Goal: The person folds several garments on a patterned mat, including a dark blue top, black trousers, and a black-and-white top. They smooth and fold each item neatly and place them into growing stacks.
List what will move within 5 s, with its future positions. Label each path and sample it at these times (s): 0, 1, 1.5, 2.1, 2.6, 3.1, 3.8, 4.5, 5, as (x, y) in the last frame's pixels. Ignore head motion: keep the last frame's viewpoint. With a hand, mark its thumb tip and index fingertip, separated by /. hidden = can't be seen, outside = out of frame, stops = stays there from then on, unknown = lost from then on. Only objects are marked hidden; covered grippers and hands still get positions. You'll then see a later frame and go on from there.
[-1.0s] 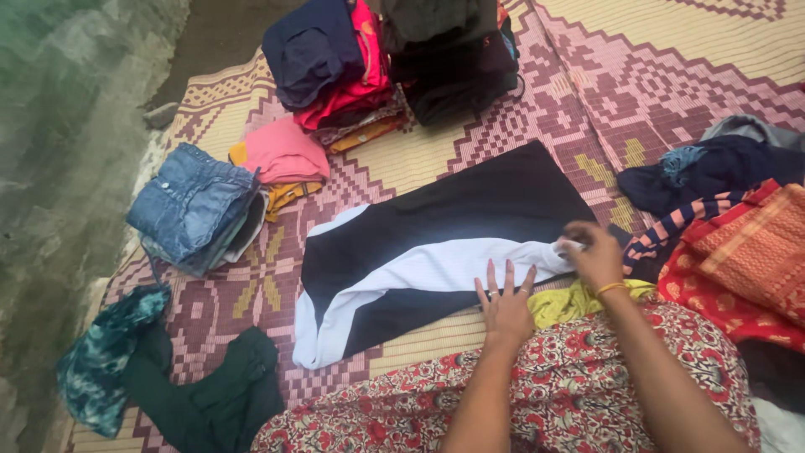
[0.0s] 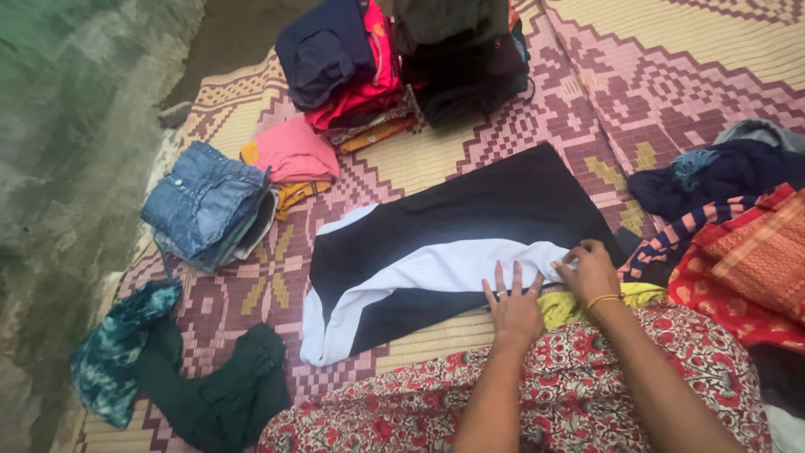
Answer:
left hand: (537, 306)/(541, 272) (534, 306)/(541, 275) (537, 306)/(540, 276) (538, 305)/(543, 270) (536, 303)/(543, 271) (531, 304)/(541, 270) (443, 305)/(440, 274) (360, 311)/(353, 291) (373, 320)/(359, 306)
right hand: (557, 266)/(570, 259) (552, 267)/(551, 255) (551, 265)/(544, 253) (592, 236)/(594, 230) (568, 231)/(577, 223) (586, 229)/(594, 232) (585, 237)/(604, 217) (563, 257)/(544, 233) (564, 248)/(555, 220)

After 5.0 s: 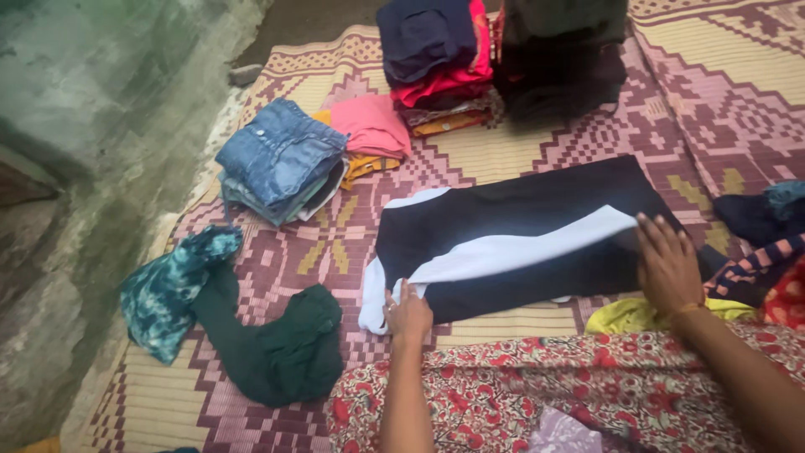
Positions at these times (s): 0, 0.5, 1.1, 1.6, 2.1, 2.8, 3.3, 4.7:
black-and-white top: (518, 243) (523, 244) (518, 250) (526, 247) (529, 251) (518, 269) (527, 269) (528, 275)
left hand: (425, 301)/(410, 285) (440, 288)/(434, 281) (431, 251)/(425, 238) (409, 225)/(383, 212) (394, 223)/(390, 221) (432, 274)/(427, 251) (424, 266)/(409, 245) (405, 294)/(399, 277)
right hand: (643, 258)/(639, 229) (637, 281)/(637, 262) (585, 254)/(576, 240) (541, 212)/(536, 196) (551, 196)/(546, 183) (633, 242)/(622, 224) (494, 223)/(489, 210) (577, 252)/(581, 225)

